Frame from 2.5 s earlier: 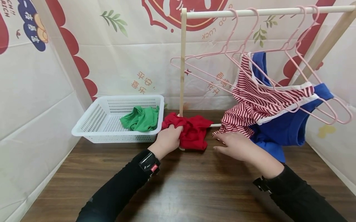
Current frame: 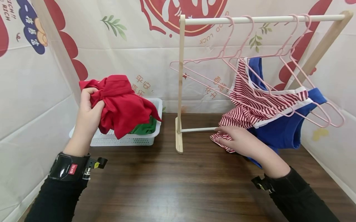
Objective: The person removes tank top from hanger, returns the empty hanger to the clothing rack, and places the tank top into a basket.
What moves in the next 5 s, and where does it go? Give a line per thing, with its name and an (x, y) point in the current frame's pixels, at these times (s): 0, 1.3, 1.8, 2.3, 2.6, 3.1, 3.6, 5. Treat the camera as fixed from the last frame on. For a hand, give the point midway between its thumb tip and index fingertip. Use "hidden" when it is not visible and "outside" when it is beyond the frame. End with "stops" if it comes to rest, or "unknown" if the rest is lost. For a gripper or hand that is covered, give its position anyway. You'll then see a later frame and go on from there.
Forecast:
red garment: (121, 105) (140, 112) (142, 114) (141, 114) (140, 112) (136, 115) stops
left hand: (108, 95) (142, 107) (155, 114) (157, 117) (159, 115) (173, 111) (182, 112) (177, 109)
right hand: (220, 135) (218, 139) (217, 140) (213, 135) (212, 132) (212, 126) (212, 126) (292, 93)

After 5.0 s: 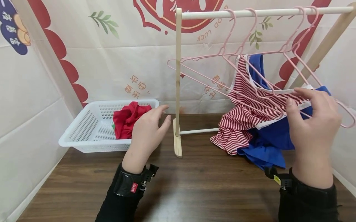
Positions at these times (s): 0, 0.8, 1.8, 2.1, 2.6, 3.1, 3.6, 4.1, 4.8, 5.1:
red and white striped tank top: (250, 108) (250, 108) (249, 108) (247, 106) (246, 108) (246, 108) (245, 110) (242, 119) (240, 126) (240, 126)
pink wire hanger: (280, 74) (280, 74) (276, 73) (278, 69) (271, 73) (273, 74) (271, 75) (259, 86) (242, 104) (239, 105)
left hand: (175, 112) (173, 112) (174, 113) (174, 113) (173, 112) (172, 112) (173, 111) (174, 111) (181, 114) (185, 114)
right hand: (300, 93) (321, 92) (308, 102) (309, 100) (305, 99) (309, 99) (313, 100) (303, 107) (295, 117) (293, 119)

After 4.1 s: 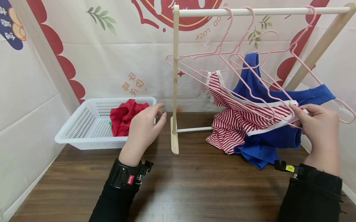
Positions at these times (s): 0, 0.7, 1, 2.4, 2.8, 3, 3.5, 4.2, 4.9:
red and white striped tank top: (239, 118) (237, 126) (236, 125) (218, 137) (216, 136) (216, 137) (204, 140) (194, 141) (194, 140)
pink wire hanger: (256, 86) (239, 104) (237, 105) (208, 122) (206, 122) (206, 122) (199, 121) (198, 122) (208, 122)
left hand: (171, 110) (177, 113) (182, 113) (183, 132) (178, 132) (178, 131) (165, 125) (163, 123) (172, 123)
right hand: (300, 108) (291, 118) (289, 120) (260, 126) (259, 125) (260, 127) (246, 132) (226, 126) (226, 116)

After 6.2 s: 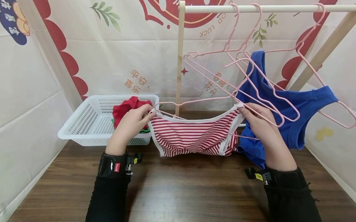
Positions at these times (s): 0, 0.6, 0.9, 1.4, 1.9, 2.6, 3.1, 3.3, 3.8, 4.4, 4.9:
red and white striped tank top: (195, 135) (196, 139) (198, 141) (201, 143) (201, 144) (202, 144) (201, 144) (202, 145) (206, 151) stops
pink wire hanger: (226, 111) (224, 112) (224, 112) (223, 114) (215, 112) (196, 104) (185, 100) (182, 98) (180, 96) (193, 105) (201, 112)
left hand: (161, 115) (164, 118) (168, 120) (169, 118) (159, 110) (138, 104) (126, 102) (122, 101) (119, 101) (130, 103) (139, 108)
right hand: (245, 106) (240, 111) (239, 112) (238, 113) (237, 114) (236, 115) (237, 116) (239, 116) (239, 115) (232, 124) (243, 133)

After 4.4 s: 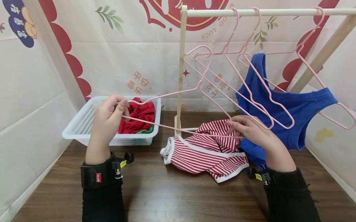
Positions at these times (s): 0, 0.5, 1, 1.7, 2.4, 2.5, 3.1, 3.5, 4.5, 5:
pink wire hanger: (195, 106) (202, 113) (211, 122) (252, 102) (301, 79) (309, 79) (334, 75) (325, 88) (280, 64) (261, 73)
left hand: (134, 104) (142, 109) (151, 117) (156, 113) (173, 127) (175, 128) (178, 132) (180, 133) (185, 135) (189, 135)
right hand: (232, 125) (243, 134) (259, 144) unknown

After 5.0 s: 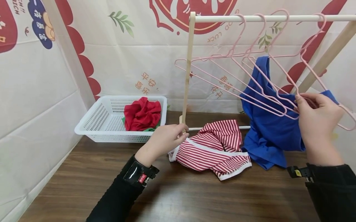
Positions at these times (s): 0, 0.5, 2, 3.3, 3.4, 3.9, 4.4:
red and white striped tank top: (211, 150) (211, 150) (211, 150) (213, 150) (213, 150) (196, 145) (190, 137)
left hand: (194, 134) (193, 134) (193, 153) (193, 151) (194, 148) (188, 129) (176, 114)
right hand: (305, 93) (303, 96) (238, 132) (229, 147) (231, 144) (234, 139) (230, 139)

